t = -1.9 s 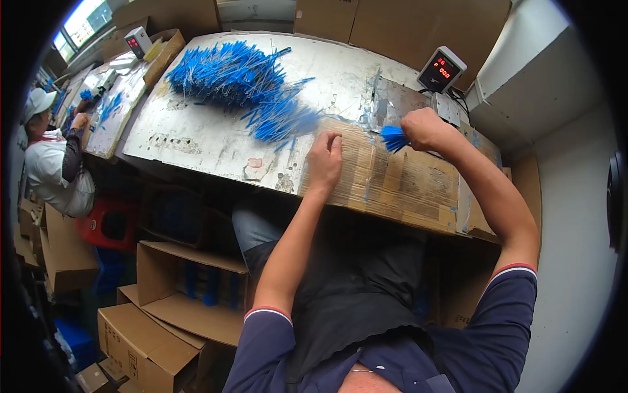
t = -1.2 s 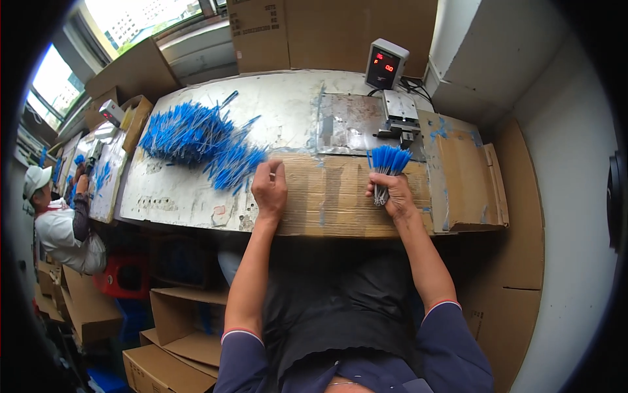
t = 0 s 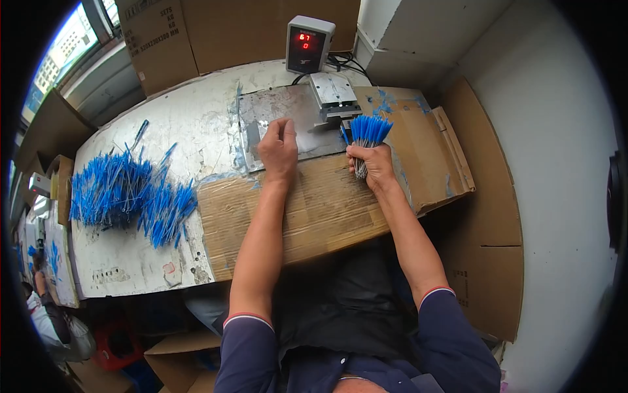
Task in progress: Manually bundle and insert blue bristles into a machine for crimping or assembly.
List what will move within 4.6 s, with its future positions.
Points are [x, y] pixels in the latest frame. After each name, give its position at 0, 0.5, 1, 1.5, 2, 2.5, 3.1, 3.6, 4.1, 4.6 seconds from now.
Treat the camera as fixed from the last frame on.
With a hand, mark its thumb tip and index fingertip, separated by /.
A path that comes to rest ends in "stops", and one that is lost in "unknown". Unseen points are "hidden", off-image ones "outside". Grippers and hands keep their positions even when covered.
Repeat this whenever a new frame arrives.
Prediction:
small bunch of blue bristles: hidden hidden hidden [326, 126] [322, 119] [317, 112] [322, 116] [335, 124] [328, 124] [335, 136]
left hand: [290, 123]/[289, 122] [293, 120]/[291, 119] [293, 121]/[290, 120] [314, 131]/[308, 130] [314, 134]/[313, 131] [303, 128]/[301, 128] [309, 129]/[306, 127] [324, 136]/[320, 133] [314, 131]/[312, 129] [315, 142]/[315, 137]
right hand: [348, 147]/[351, 147] [344, 137]/[348, 138] [342, 137]/[345, 138] [346, 135]/[347, 136] [344, 145]/[347, 143] [342, 141]/[343, 140] [341, 135]/[342, 137] [342, 134]/[343, 135] [354, 140]/[357, 140] [353, 136]/[356, 135]

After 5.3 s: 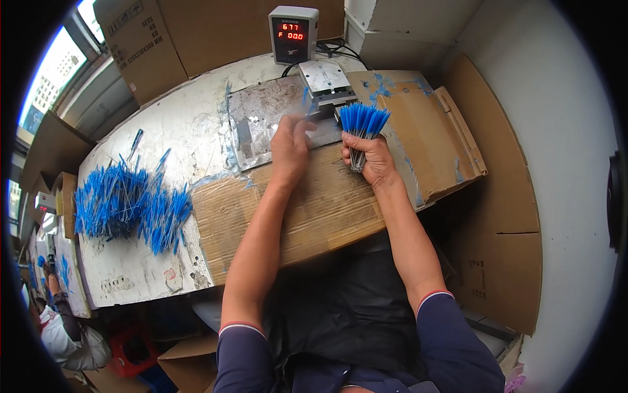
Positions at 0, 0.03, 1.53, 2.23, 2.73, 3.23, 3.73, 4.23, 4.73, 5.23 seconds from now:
large bundle of blue bristles: [361, 131] [359, 132] [359, 116] [363, 125] [366, 129] [353, 134] [352, 137] [364, 128] [357, 120] [361, 124]
small bunch of blue bristles: [304, 100] [305, 100] [287, 102] [321, 112] [325, 117] [330, 102] [330, 104] [295, 97] [275, 101] [312, 106]
left hand: [304, 123]/[306, 123] [305, 122]/[308, 123] [286, 116]/[288, 115] [309, 121]/[306, 120] [311, 124]/[311, 121] [321, 119]/[323, 118] [320, 125]/[322, 115] [299, 118]/[298, 102] [283, 117]/[286, 108] [303, 126]/[305, 113]
right hand: [345, 137]/[347, 133] [343, 139]/[346, 134] [340, 127]/[341, 129] [347, 128]/[349, 127] [350, 137]/[350, 135] [342, 148]/[342, 141] [339, 149]/[342, 143] [344, 134]/[348, 135] [341, 127]/[344, 130] [346, 129]/[348, 129]

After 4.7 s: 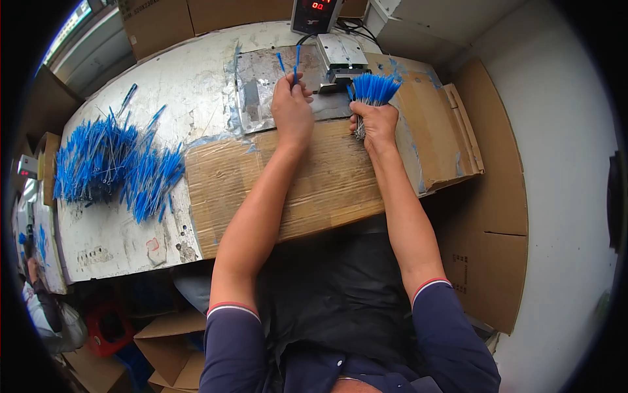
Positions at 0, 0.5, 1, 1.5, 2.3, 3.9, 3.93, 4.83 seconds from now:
small bunch of blue bristles: [289, 67] [328, 78] [338, 86] [324, 77] [331, 84] [319, 70] stops
left hand: [296, 84]/[300, 75] [315, 97]/[320, 83] [318, 102]/[326, 87] [307, 95]/[309, 86] [317, 91]/[316, 87] [306, 82]/[304, 79] stops

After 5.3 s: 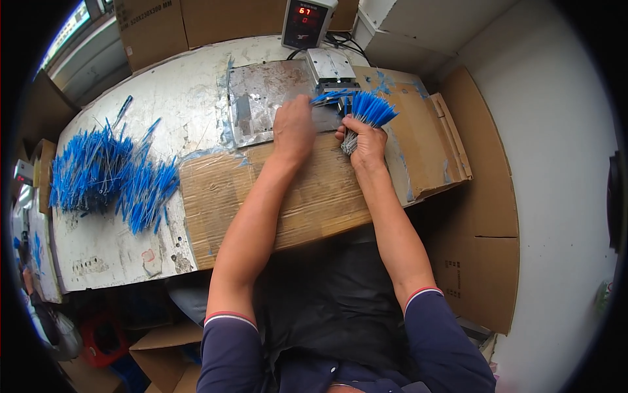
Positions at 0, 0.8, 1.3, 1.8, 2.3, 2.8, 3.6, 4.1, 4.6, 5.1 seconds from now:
large bundle of blue bristles: [366, 117] [362, 111] [362, 110] [361, 118] [361, 118] [351, 125] [361, 110] [361, 108] [365, 115] [372, 119]
small bunch of blue bristles: [327, 98] [316, 87] [327, 89] [327, 94] [315, 85] [330, 86] [297, 77] [299, 78] [322, 90] [325, 100]
left hand: [308, 106]/[308, 101] [297, 107]/[298, 105] [310, 101]/[306, 99] [311, 106]/[308, 104] [302, 103]/[301, 102] [321, 102]/[318, 101] [298, 96]/[296, 95] [298, 94]/[292, 93] [305, 106]/[304, 101] [303, 115]/[307, 110]
right hand: [346, 118]/[350, 117] [339, 117]/[343, 118] [339, 113]/[342, 115] [345, 122]/[347, 122] [346, 122]/[347, 122] [333, 132]/[336, 129] [339, 115]/[343, 116] [340, 114]/[342, 116] [348, 113]/[347, 116] [355, 116]/[355, 116]

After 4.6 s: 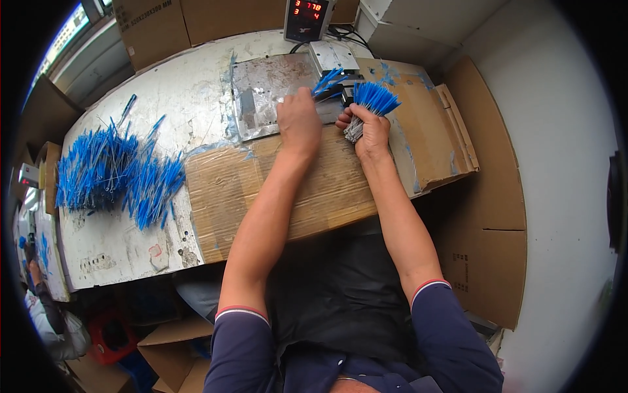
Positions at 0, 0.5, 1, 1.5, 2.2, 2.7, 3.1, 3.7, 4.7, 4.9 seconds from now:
large bundle of blue bristles: [370, 106] [377, 111] [381, 110] [377, 109] [370, 113] [352, 115] [352, 117] [364, 101] [371, 109] [371, 109]
small bunch of blue bristles: [326, 83] [329, 92] [336, 95] [338, 101] [311, 79] [322, 74] [314, 76] [288, 76] [326, 83] [327, 83]
left hand: [310, 98]/[308, 94] [308, 108]/[311, 103] [316, 111]/[318, 106] [318, 112]/[321, 108] [306, 96]/[303, 98] [319, 96]/[316, 95] [319, 98]/[318, 99] [294, 92]/[292, 93] [315, 100]/[311, 95] [316, 101]/[312, 96]
right hand: [353, 105]/[352, 108] [359, 107]/[360, 107] [363, 106]/[366, 103] [357, 108]/[360, 105] [349, 116]/[353, 115] [330, 122]/[333, 117] [333, 125]/[339, 118] [341, 111]/[348, 110] [350, 113]/[355, 113] [352, 116]/[354, 115]

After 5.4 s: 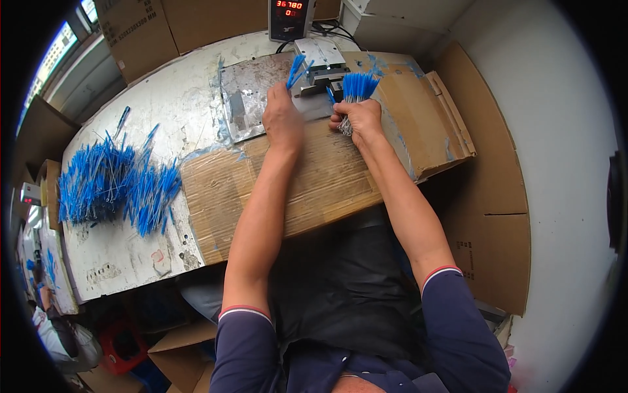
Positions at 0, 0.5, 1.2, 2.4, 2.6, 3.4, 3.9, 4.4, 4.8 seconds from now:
small bunch of blue bristles: [295, 72] [296, 70] [293, 70] [307, 73] [311, 77] [307, 76] [298, 70] [301, 71] [315, 77]
right hand: [335, 106]/[338, 107] [335, 98]/[338, 99] [335, 105]/[339, 103] [337, 95]/[341, 95] [338, 100]/[341, 100] [337, 110]/[341, 110] [333, 103]/[339, 100] [333, 97]/[339, 95] [340, 99]/[344, 98]

